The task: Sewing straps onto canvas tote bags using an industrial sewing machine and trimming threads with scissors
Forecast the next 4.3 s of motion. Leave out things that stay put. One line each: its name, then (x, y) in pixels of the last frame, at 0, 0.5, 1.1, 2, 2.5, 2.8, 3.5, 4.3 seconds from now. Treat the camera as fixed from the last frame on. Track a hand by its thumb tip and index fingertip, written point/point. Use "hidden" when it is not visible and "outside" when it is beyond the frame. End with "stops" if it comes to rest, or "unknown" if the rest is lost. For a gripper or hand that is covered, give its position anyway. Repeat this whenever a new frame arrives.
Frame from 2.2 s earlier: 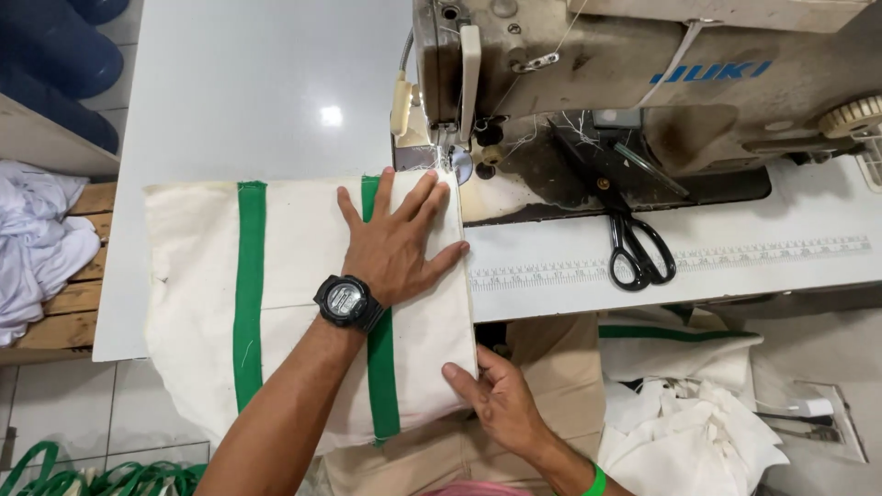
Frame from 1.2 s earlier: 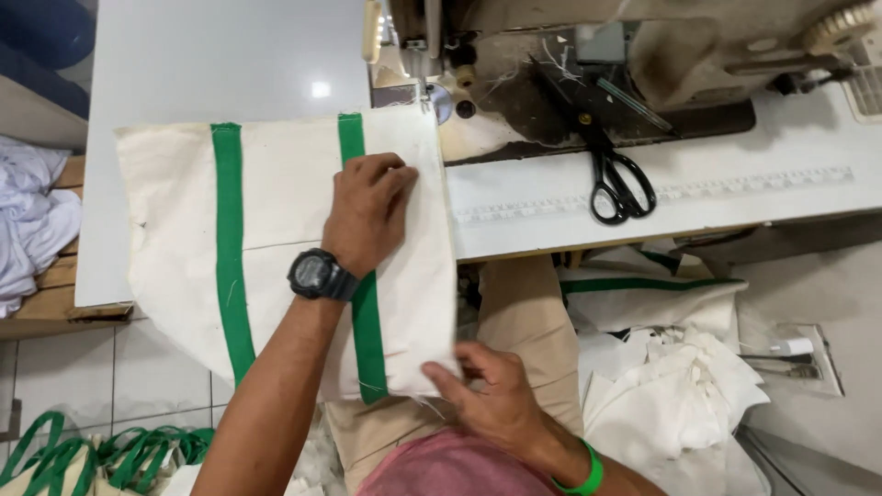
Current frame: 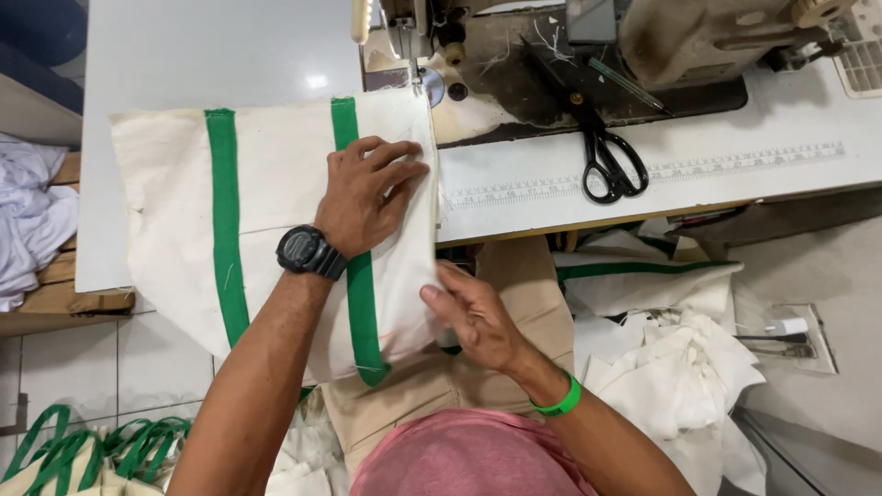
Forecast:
white canvas tote bag with green straps: (280, 234) (287, 237) (283, 233) (288, 227) (286, 212) (289, 216) (261, 205) (277, 221)
left hand: (416, 182)/(426, 174) (431, 209)/(426, 172) (432, 216)/(415, 133) (432, 202)/(415, 112) (429, 193)/(420, 131) (417, 207)/(420, 206) (401, 209)/(412, 204) (407, 209)/(417, 201)
right hand: (427, 294)/(407, 271) (444, 295)/(446, 321) (427, 252)/(423, 226) (420, 234)/(423, 212) (428, 231)/(429, 203) (435, 242)/(445, 217) (383, 298)/(385, 302) (449, 318)/(448, 321)

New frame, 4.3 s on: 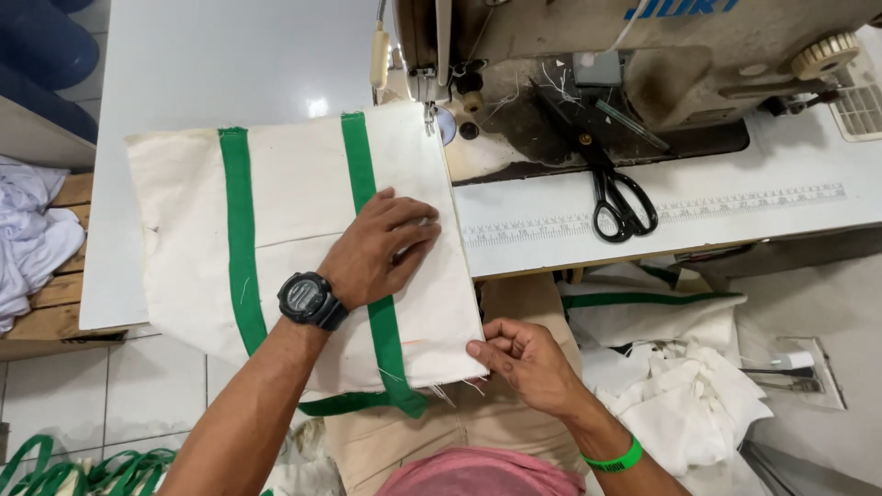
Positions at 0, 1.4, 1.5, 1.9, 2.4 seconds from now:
white canvas tote bag with green straps: (300, 251) (294, 209) (294, 206) (292, 187) (292, 160)
left hand: (429, 239)/(439, 232) (421, 218)/(436, 201) (420, 212)/(433, 197) (423, 194)/(432, 171) (426, 180)/(423, 148)
right hand: (468, 347)/(467, 350) (429, 243)/(434, 214) (429, 238)/(433, 208) (424, 213)/(430, 185) (427, 196)/(432, 172)

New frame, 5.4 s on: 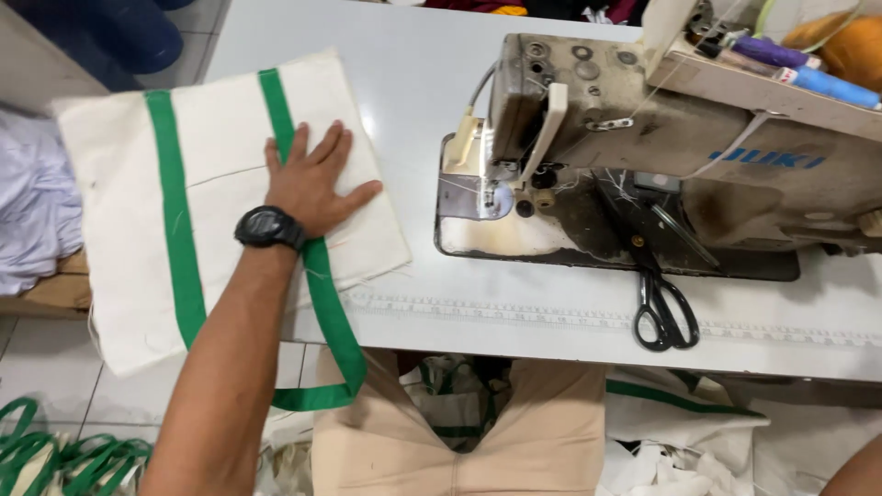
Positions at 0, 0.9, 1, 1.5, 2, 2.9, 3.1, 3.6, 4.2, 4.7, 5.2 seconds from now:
white canvas tote bag with green straps: (232, 207) (248, 340) (248, 336) (232, 332) (251, 246) (221, 258) (225, 259) (220, 261) (220, 273) (228, 259) (228, 259)
large black scissors: (646, 265) (584, 403) (553, 403) (489, 358) (607, 328) (615, 364) (592, 371) (677, 332) (688, 356) (678, 348) (699, 343)
left hand: (376, 186)/(349, 133) (395, 303)/(351, 237) (391, 299)/(344, 239) (386, 300)/(338, 240) (353, 175)/(311, 130) (387, 238)/(381, 235) (373, 223)/(366, 237) (263, 305)/(252, 258) (219, 248)/(218, 260) (275, 336)/(286, 332) outside
right hand: (788, 365)/(807, 325) (638, 456)/(619, 421) (599, 441)/(579, 437) (511, 387)/(511, 380) (621, 383)/(634, 352) (641, 422)/(647, 389) (631, 444)/(625, 406) (690, 387)/(706, 365) (719, 427)/(713, 387) (711, 428)/(710, 377) (716, 341)/(710, 322)

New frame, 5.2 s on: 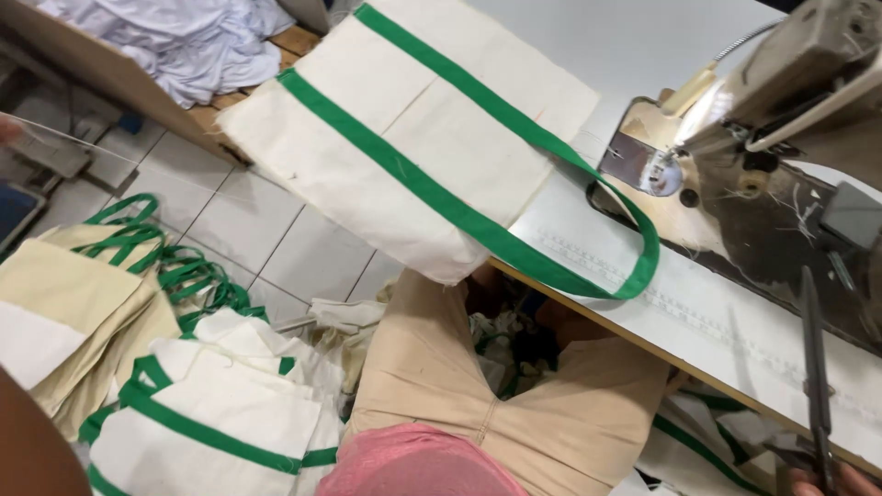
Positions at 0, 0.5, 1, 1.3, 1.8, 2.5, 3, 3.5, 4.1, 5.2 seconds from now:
white canvas tote bag with green straps: (413, 127) (413, 127) (358, 91) (422, 147) (451, 131) (456, 153) (462, 148) (483, 168) (497, 166) (554, 125)
large black scissors: (817, 400) (834, 376) (824, 392) (814, 407) (818, 327) (810, 316) (828, 313) stops
left hand: (21, 207)/(43, 153) (326, 273)/(340, 250) (464, 117)/(450, 76) (535, 121)/(508, 66) (573, 144)/(560, 87) (591, 206)/(603, 147) (621, 161)/(624, 107) (593, 223)/(617, 177) (590, 212)/(610, 193) (666, 197)/(671, 132)
right hand: (843, 404)/(839, 387) (707, 303)/(692, 312) unknown

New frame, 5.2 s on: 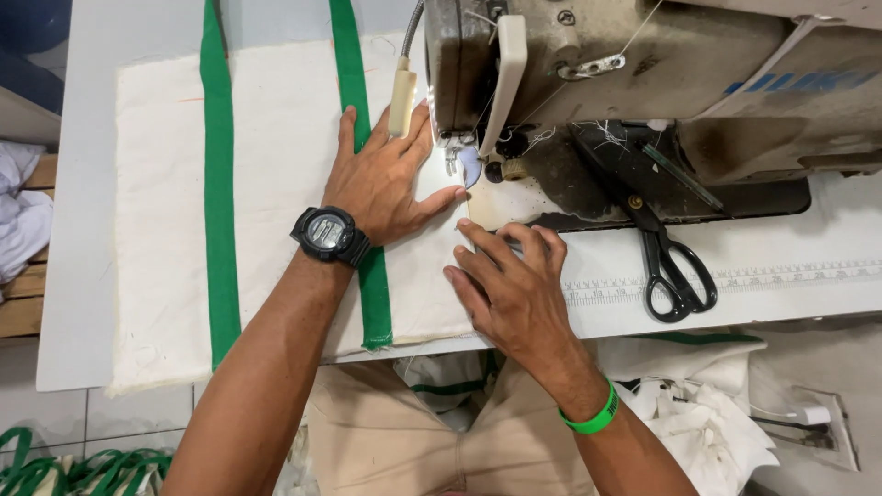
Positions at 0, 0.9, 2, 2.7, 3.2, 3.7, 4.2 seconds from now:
white canvas tote bag with green straps: (289, 207) (281, 200) (282, 211) (280, 198) (277, 197) (283, 197) (270, 203)
left hand: (464, 192)/(431, 118) (459, 225)/(446, 175) (453, 293)/(455, 242) (412, 263)/(419, 216) (414, 255)/(420, 232) (384, 244)/(405, 217) (340, 247)/(339, 227)
right hand: (450, 268)/(459, 260) (745, 212)/(823, 180) (461, 362)/(461, 324) (503, 268)/(544, 274) (522, 221)/(553, 205) (510, 236)/(518, 210) (443, 319)/(451, 312)

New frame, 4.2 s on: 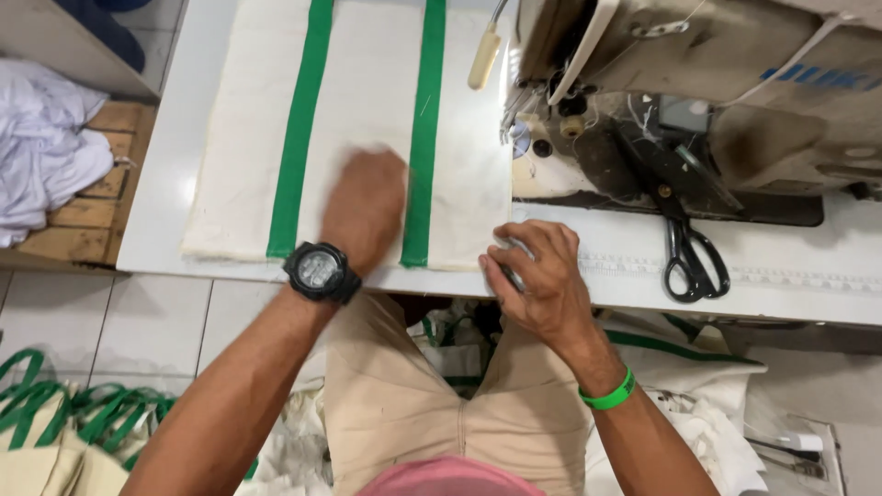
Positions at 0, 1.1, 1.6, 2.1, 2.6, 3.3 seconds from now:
white canvas tote bag with green straps: (356, 131) (367, 132) (369, 130) (372, 85) (373, 61) (378, 53)
left hand: (396, 192)/(399, 173) (486, 212)/(492, 180) (495, 230)/(511, 196) (493, 188)/(502, 148) (489, 169)/(490, 146) (482, 211)/(500, 178)
right hand: (484, 260)/(492, 256) (491, 260)/(494, 253) (500, 257)/(503, 248) (501, 213)/(505, 210) (503, 199)/(507, 182) (504, 197)/(509, 179)

